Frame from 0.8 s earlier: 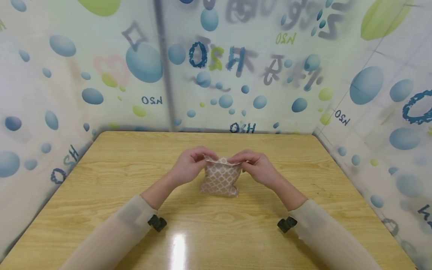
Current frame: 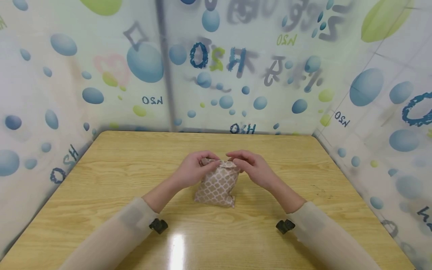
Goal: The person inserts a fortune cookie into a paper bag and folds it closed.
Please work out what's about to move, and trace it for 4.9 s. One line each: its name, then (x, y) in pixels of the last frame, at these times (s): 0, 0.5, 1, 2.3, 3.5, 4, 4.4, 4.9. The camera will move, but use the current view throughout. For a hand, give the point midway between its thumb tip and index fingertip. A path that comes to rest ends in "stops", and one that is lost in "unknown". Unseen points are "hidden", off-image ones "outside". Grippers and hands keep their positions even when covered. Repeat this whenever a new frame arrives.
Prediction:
brown patterned paper bag: (218, 184) (219, 183) (217, 185) (222, 180) stops
left hand: (217, 163) (219, 163) (216, 163) (207, 161) (210, 160) (208, 161) (208, 162) (215, 162)
right hand: (226, 160) (222, 163) (224, 164) (232, 160) (232, 156) (232, 157) (234, 155) (230, 158)

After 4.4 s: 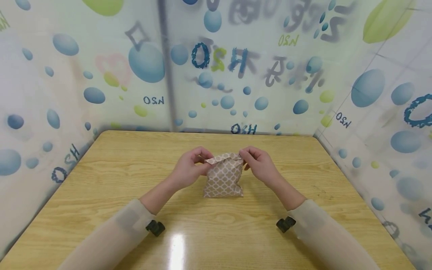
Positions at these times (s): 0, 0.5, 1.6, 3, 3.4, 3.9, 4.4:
left hand: (209, 162) (216, 162) (214, 164) (220, 164) (218, 164) (210, 160) (210, 162)
right hand: (235, 155) (231, 158) (229, 161) stops

